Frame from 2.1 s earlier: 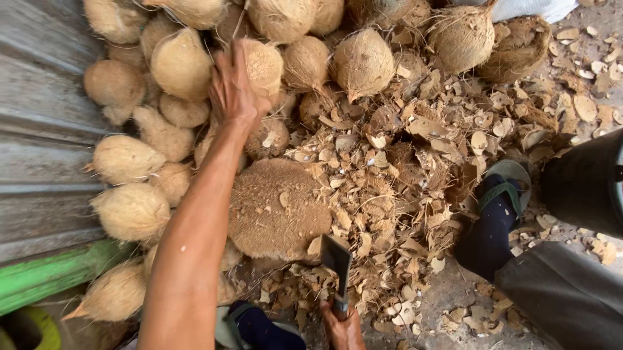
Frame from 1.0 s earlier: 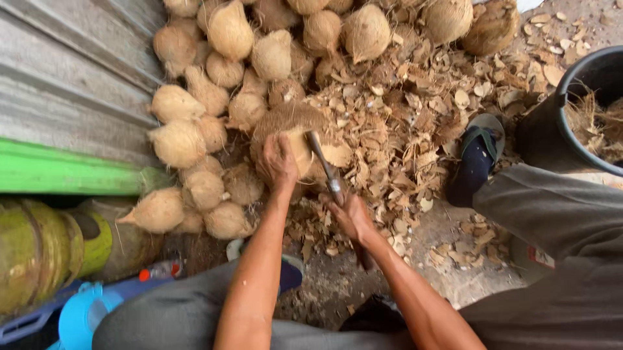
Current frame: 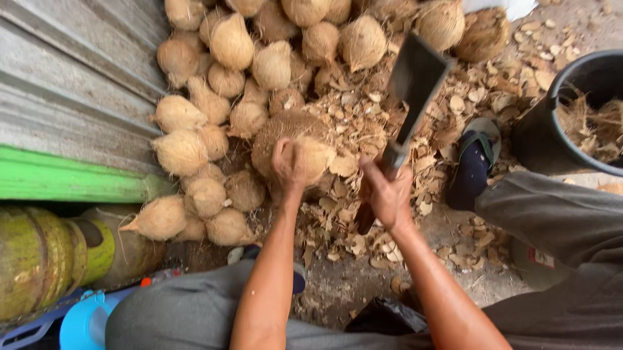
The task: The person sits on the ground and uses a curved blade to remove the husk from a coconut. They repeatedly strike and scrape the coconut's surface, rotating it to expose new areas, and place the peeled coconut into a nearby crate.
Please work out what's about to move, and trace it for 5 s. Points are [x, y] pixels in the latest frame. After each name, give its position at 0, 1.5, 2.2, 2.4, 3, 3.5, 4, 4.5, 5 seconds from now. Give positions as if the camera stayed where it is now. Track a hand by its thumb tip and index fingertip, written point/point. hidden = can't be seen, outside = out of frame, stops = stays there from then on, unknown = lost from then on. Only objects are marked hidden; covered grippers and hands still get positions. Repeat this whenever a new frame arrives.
pale fibrous coconut: [308, 160] [312, 162] [298, 165] [294, 162] [290, 174] [288, 164] [289, 183] [283, 182] [284, 176]
cleaver with wooden handle: [399, 141] [386, 154] [358, 171] [340, 182] [332, 194] [336, 187] [340, 198] [334, 187] [336, 184]
left hand: [298, 143]/[294, 144] [298, 140]/[296, 143] [277, 148]/[278, 147] [280, 143]/[282, 144] [281, 150]/[264, 155] [267, 149]/[278, 152] [276, 153]/[271, 161] [274, 161]/[272, 166] [265, 155]/[267, 167]
right hand: [365, 170]/[369, 188] [354, 177]/[358, 189] [344, 194]/[345, 201] [327, 201]/[335, 207] [327, 208]/[337, 215] [324, 201]/[328, 209] [327, 212]/[325, 200] [326, 205]/[330, 209] [325, 208]/[331, 211]

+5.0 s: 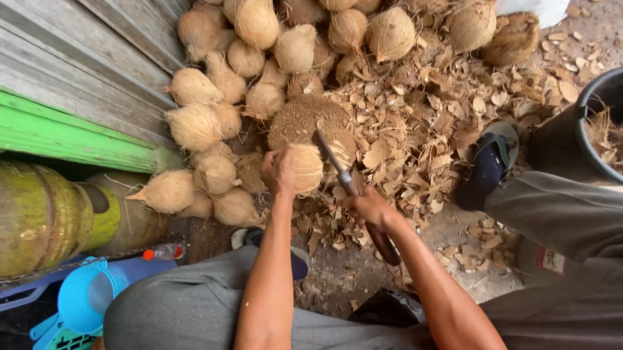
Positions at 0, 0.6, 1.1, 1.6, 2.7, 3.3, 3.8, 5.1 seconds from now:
pale fibrous coconut: [300, 168] [299, 170] [299, 148] [306, 147] [303, 141] [307, 157] [301, 155] [303, 165]
cleaver with wooden handle: [347, 183] hidden hidden [369, 205] [369, 205] [369, 205] [368, 212] [377, 172]
tuft of coconut husk fiber: hidden hidden [321, 160] [321, 178] outside outside outside hidden
left hand: [284, 145]/[284, 157] [286, 146]/[287, 159] [313, 146]/[294, 126] [315, 116]/[307, 131] [322, 127]/[281, 113] [320, 141]/[299, 136] [300, 133]/[282, 139] [288, 137]/[290, 141]
right hand: [340, 206]/[345, 210] [331, 179]/[321, 149] [315, 167]/[323, 163] [326, 182]/[326, 184] outside [380, 220]/[397, 207] [376, 241]/[381, 221] [369, 198]/[372, 190]

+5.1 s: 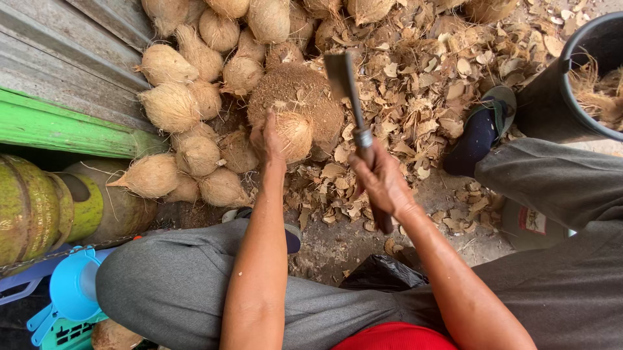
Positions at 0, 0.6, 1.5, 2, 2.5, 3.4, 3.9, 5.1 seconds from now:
cleaver with wooden handle: [361, 136] [331, 154] [323, 149] [345, 151] [341, 143] [355, 140] [338, 153] [348, 156]
left hand: [268, 108]/[272, 113] [266, 109]/[271, 119] [263, 113]/[263, 121] [277, 108]/[276, 117] [280, 107]/[280, 117] [277, 106]/[284, 128] [277, 107]/[283, 126] [284, 107]/[279, 122]
right hand: [352, 160]/[354, 152] [322, 169]/[336, 184] [316, 164]/[329, 178] [334, 163]/[345, 177] [331, 156]/[345, 171] [337, 157]/[354, 175] [325, 161]/[337, 173] [338, 160]/[343, 169]

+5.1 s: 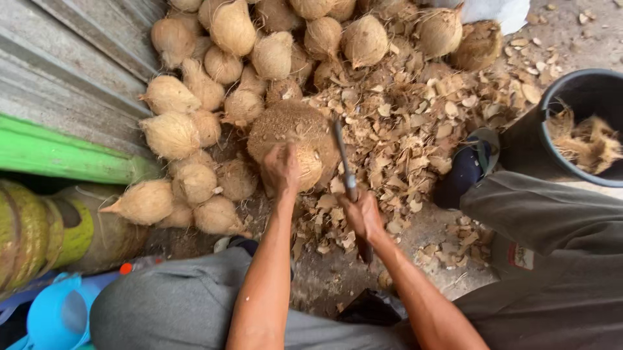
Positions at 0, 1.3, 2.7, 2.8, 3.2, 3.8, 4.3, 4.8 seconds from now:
cleaver with wooden handle: [349, 182] [343, 188] [355, 174] [361, 165] [368, 158] [338, 177] [340, 188] [334, 183]
left hand: [290, 134]/[284, 148] [284, 137]/[278, 146] [283, 135]/[284, 146] [286, 138]/[284, 148] [287, 138]/[288, 146] [291, 135]/[291, 144] [283, 142]/[283, 142] [275, 142]/[279, 144]
right hand: [341, 187]/[346, 196] [330, 204]/[344, 209] [342, 189]/[355, 203] [344, 186]/[357, 202] [343, 181]/[354, 200] [333, 191]/[344, 204] [331, 203]/[337, 209] [326, 198]/[337, 210]

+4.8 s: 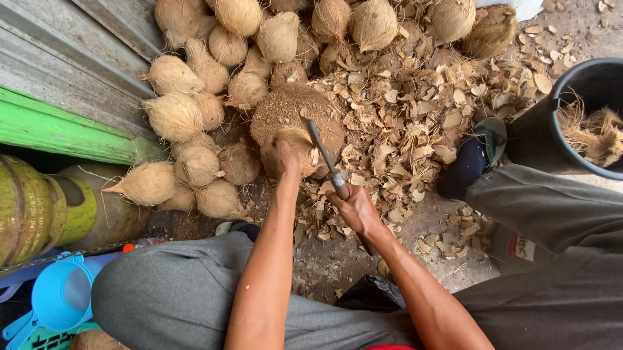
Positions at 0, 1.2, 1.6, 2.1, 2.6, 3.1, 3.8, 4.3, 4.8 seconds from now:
pale fibrous coconut: [295, 153] [298, 158] [300, 154] [300, 160] [289, 152] [289, 156] [269, 146] [308, 151] [307, 148]
cleaver with wooden handle: [337, 180] [348, 172] [346, 171] [340, 181] [341, 170] [343, 158] [327, 164] [382, 152] [380, 145]
left hand: [278, 137]/[282, 138] [287, 129]/[292, 131] [284, 133]/[292, 141] [289, 140]/[286, 145] [286, 140]/[284, 140] [275, 139]/[275, 143] [247, 124]/[256, 125] [301, 117]/[300, 127] [289, 120]/[300, 137]
right hand: [328, 195]/[338, 207] [338, 180]/[354, 191] [330, 188]/[343, 204] [330, 193]/[338, 206] [332, 193]/[342, 204] [335, 183]/[335, 182] [324, 180]/[328, 185] [366, 171]/[379, 189] [358, 167]/[363, 186]

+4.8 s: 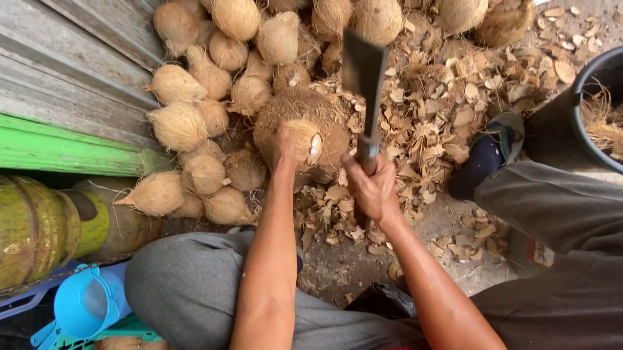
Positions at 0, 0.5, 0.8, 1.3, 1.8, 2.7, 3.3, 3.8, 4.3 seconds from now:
pale fibrous coconut: [299, 144] [298, 135] [297, 140] [295, 142] [293, 146] [294, 153] [290, 153] [286, 149] [286, 154]
cleaver with wooden handle: [369, 136] [337, 153] [333, 155] [342, 157] [336, 156] [336, 168] [336, 166] [332, 159] [334, 154]
left hand: [278, 116]/[291, 133] [286, 112]/[296, 126] [279, 115]/[291, 134] [273, 128]/[279, 125] [275, 117]/[284, 125] [281, 124]/[287, 137] [283, 129]/[266, 132] [269, 126]/[279, 136] [266, 133]/[276, 142]
right hand: [347, 160]/[354, 179] [329, 166]/[338, 180] [336, 172]/[339, 184] [329, 176]/[345, 185] [323, 171]/[337, 183] [327, 175]/[336, 187] [327, 188]/[343, 194] [320, 177]/[328, 189] [323, 176]/[322, 181]

